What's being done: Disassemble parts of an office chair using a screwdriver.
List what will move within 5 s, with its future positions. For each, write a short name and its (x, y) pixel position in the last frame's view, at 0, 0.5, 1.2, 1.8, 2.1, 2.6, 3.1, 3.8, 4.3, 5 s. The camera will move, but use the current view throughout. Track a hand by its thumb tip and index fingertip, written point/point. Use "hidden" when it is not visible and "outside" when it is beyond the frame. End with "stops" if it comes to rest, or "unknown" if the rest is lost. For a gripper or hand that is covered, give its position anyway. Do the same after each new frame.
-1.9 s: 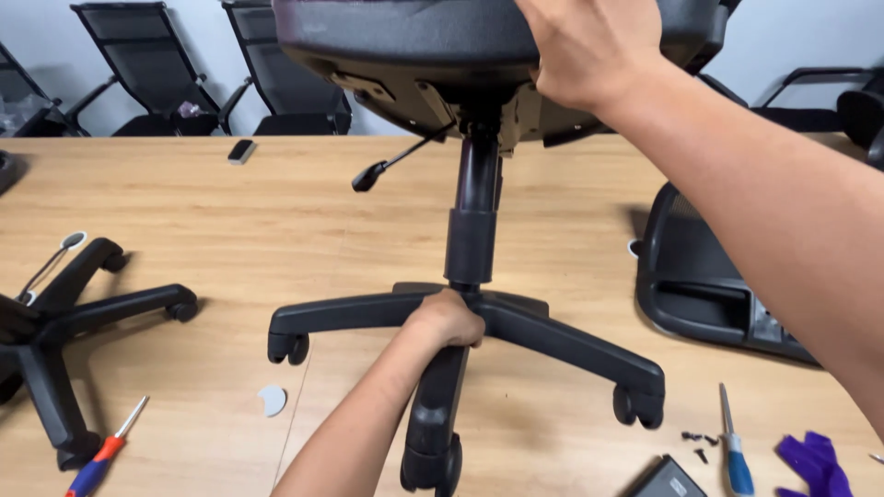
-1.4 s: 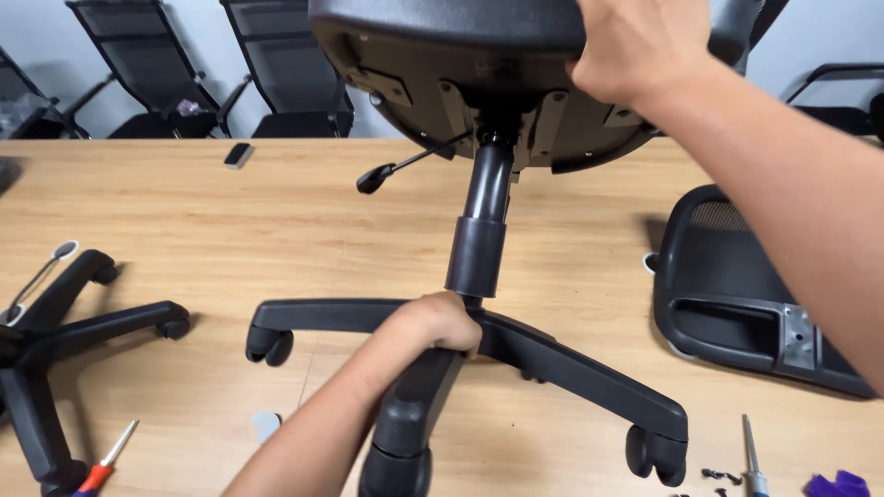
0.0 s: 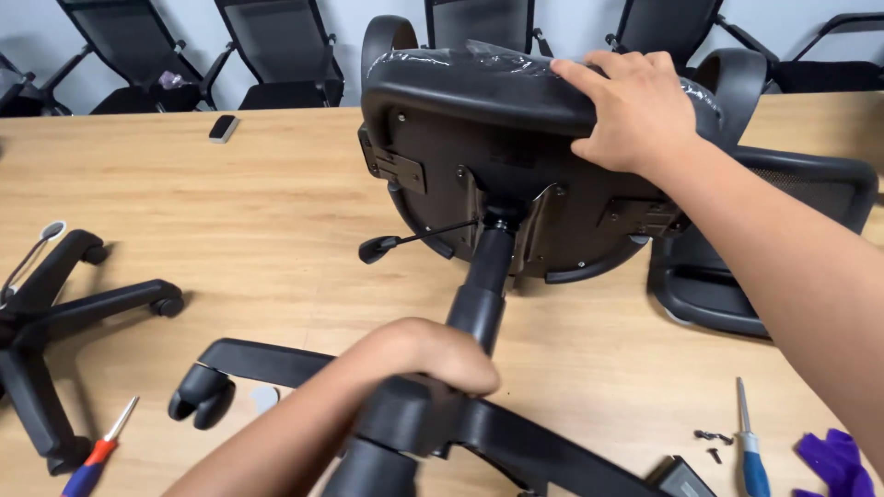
black office chair: (497, 242) (516, 247) (499, 242) (491, 235) stops
blue and gray screwdriver: (749, 445) (749, 445) (749, 445) (749, 445) (749, 445) (749, 445) (734, 427) (637, 314) (627, 279) (631, 277)
left hand: (479, 389)/(466, 399) (508, 345)/(495, 332) (495, 322)/(474, 273) (414, 306)/(490, 329) outside/(562, 458) (623, 324)/(624, 312) (587, 310)/(579, 297) (612, 246)/(610, 254) (630, 231)/(633, 244) (633, 225)/(635, 231)
right hand: (585, 144)/(562, 65) (606, 186)/(599, 101) (554, 352)/(548, 319) (522, 383)/(522, 342) (585, 400)/(586, 362) (683, 346)/(683, 319) (722, 404)/(726, 398) (640, 308)/(635, 288) (630, 279)/(623, 255) (651, 278)/(629, 267)

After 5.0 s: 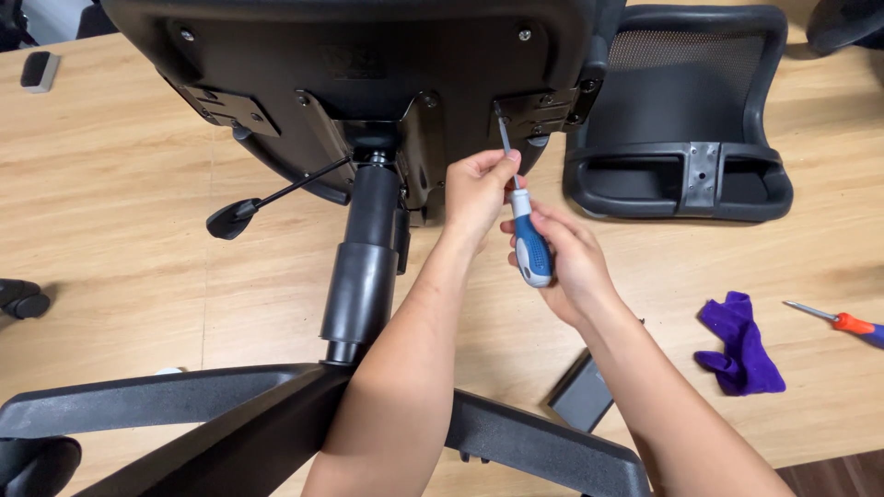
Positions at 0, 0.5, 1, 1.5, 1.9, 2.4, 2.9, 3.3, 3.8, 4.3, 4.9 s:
blue and gray screwdriver: (522, 214) (521, 213) (520, 210) (527, 207) (522, 211) (514, 213) (520, 209) (508, 214) (500, 216) (515, 215) (514, 221)
left hand: (518, 153)/(524, 159) (515, 153)/(521, 160) (518, 150)/(522, 163) (527, 162)/(525, 182) (516, 153)/(530, 166) (502, 154)/(512, 158) (507, 152)/(512, 148) (514, 155)/(514, 158) (513, 158)/(506, 158) (523, 162)/(507, 164) (523, 168)/(512, 166)
right hand: (537, 215)/(517, 204) (539, 229)/(501, 226) (536, 224)/(497, 218) (513, 238)/(535, 215) (535, 235)/(511, 240) (527, 240)/(509, 238) (551, 235)/(514, 228) (539, 235)/(495, 238) (537, 231)/(502, 242) (531, 232)/(500, 233) (541, 225)/(511, 231)

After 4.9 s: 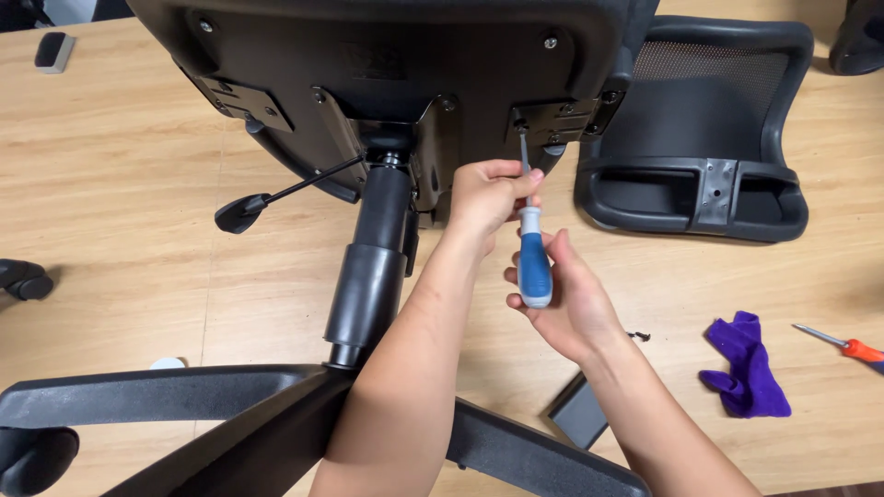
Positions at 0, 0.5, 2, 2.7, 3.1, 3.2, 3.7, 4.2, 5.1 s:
blue and gray screwdriver: (530, 226) (533, 228) (521, 276) (568, 218) (578, 212) stops
small black screw: (522, 126) (521, 125) (633, 319) hidden hidden hidden hidden hidden hidden
left hand: (542, 173)/(530, 170) (537, 173)/(528, 177) (552, 230)/(554, 231) (563, 161)/(572, 162) (572, 148)/(585, 150) (573, 148)/(585, 151) (577, 146)/(587, 151) (577, 147)/(588, 150) (595, 151)/(587, 165)
right hand: (558, 233)/(526, 237) (555, 220)/(536, 236) (634, 322)/(636, 316) (593, 242)/(552, 232) (607, 238)/(559, 228) (610, 240)/(558, 229) (617, 233)/(562, 224) (615, 235)/(560, 224) (581, 228)/(566, 215)

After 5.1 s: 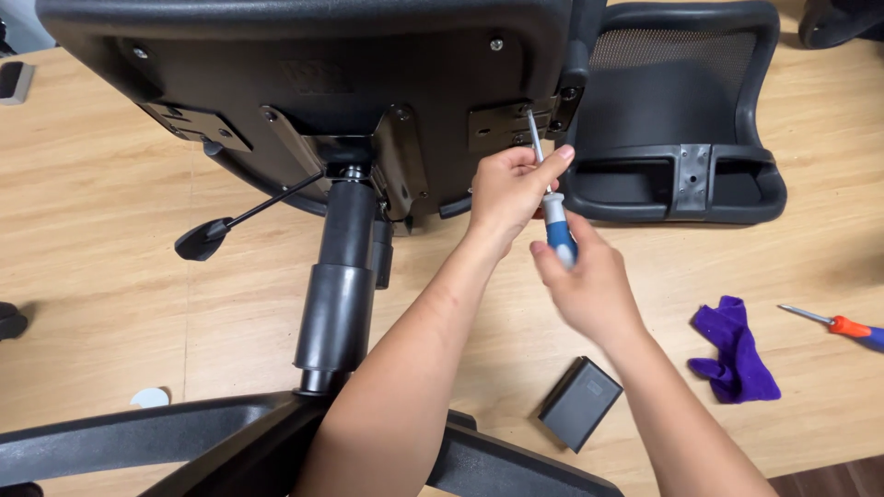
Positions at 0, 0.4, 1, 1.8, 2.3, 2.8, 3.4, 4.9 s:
blue and gray screwdriver: (554, 214) (556, 211) (549, 209) (560, 217) (557, 219) (519, 219) (509, 236) (544, 233)
small black screw: (528, 110) (531, 112) (527, 111) (533, 112) (531, 113) (529, 111) (539, 125) hidden
left hand: (562, 152)/(556, 166) (548, 145)/(559, 147) (544, 147)/(541, 150) (547, 149)/(544, 142) (541, 150)/(543, 146) (524, 153)/(534, 155) (513, 159)/(523, 167) (535, 181)/(541, 169)
right hand: (551, 233)/(537, 218) (576, 238)/(540, 241) (583, 238)/(557, 230) (596, 229)/(545, 219) (586, 234)/(545, 214) (576, 149)/(535, 155) (544, 129)/(536, 142) (566, 259)/(535, 256)

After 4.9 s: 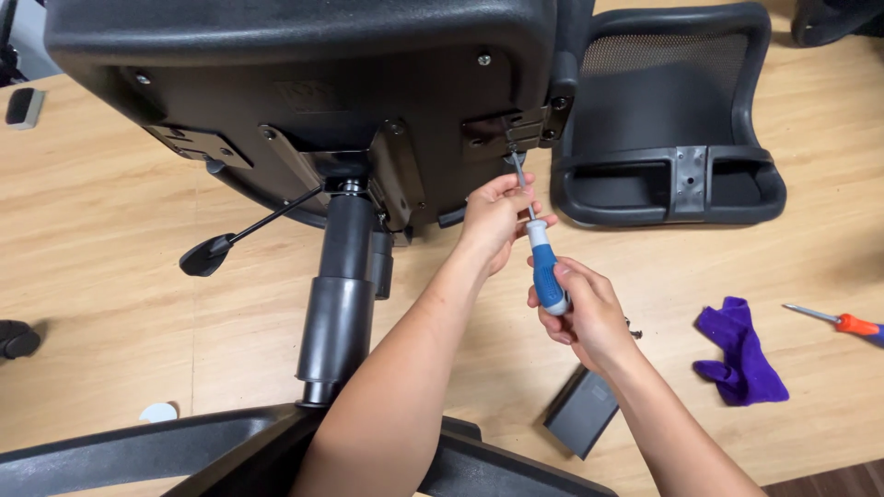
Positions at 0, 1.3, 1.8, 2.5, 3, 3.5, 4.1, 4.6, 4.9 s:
left hand: (530, 190)/(535, 178) (535, 182)/(535, 202) (540, 182)/(533, 204) (539, 189)/(532, 204) (542, 184)/(533, 201) (547, 186)/(540, 200) (543, 176)/(537, 192) (542, 177)/(540, 190) (536, 177)/(538, 183)
right hand: (561, 266)/(530, 263) (513, 264)/(543, 246) (505, 278)/(539, 249) (523, 279)/(558, 258) (536, 273)/(544, 238) (543, 277)/(537, 259) (535, 270)/(540, 243) (550, 283)/(526, 265) (538, 271)/(565, 235)

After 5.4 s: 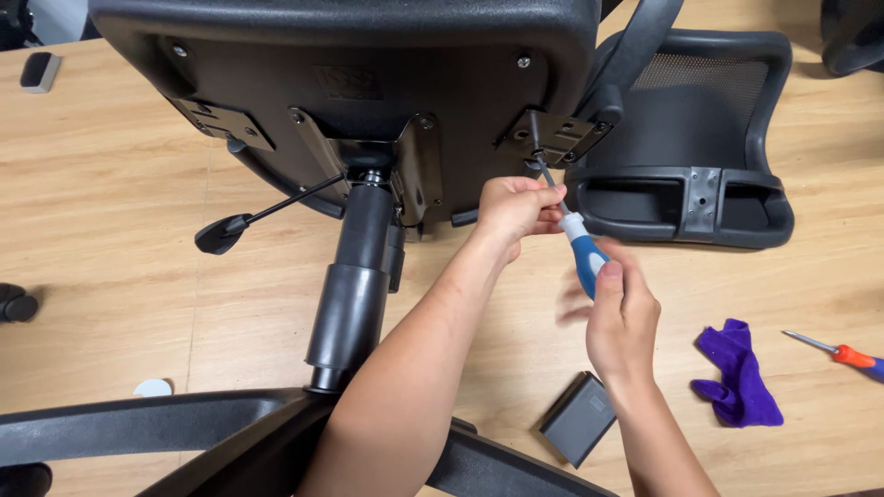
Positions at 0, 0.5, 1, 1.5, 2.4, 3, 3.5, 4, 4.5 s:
blue and gray screwdriver: (576, 232) (577, 228) (564, 237) (572, 235) (539, 261) (500, 286) (484, 309) (492, 322) (500, 335)
black loop armrest with metal bracket: (623, 69) (623, 69) (623, 69) (623, 69) (622, 71) (685, 82) (763, 181) (856, 283) (805, 221)
small black screw: (537, 155) (534, 152) (536, 150) (538, 148) (533, 166) (540, 172) (609, 287) hidden hidden
left hand: (562, 186)/(558, 196) (567, 185)/(563, 196) (563, 186)/(561, 196) (563, 185)/(563, 196) (541, 202)/(530, 172) (540, 173)/(552, 186) (609, 279)/(600, 284) (602, 322)/(585, 330) (592, 265)/(578, 281)
right hand: (584, 267)/(585, 241) (581, 276)/(575, 247) (542, 284)/(579, 250) (568, 272)/(578, 250) (578, 122)/(591, 117) (595, 147)/(636, 125) (651, 251)/(709, 222) (727, 342)/(802, 324) (706, 295)/(757, 270)

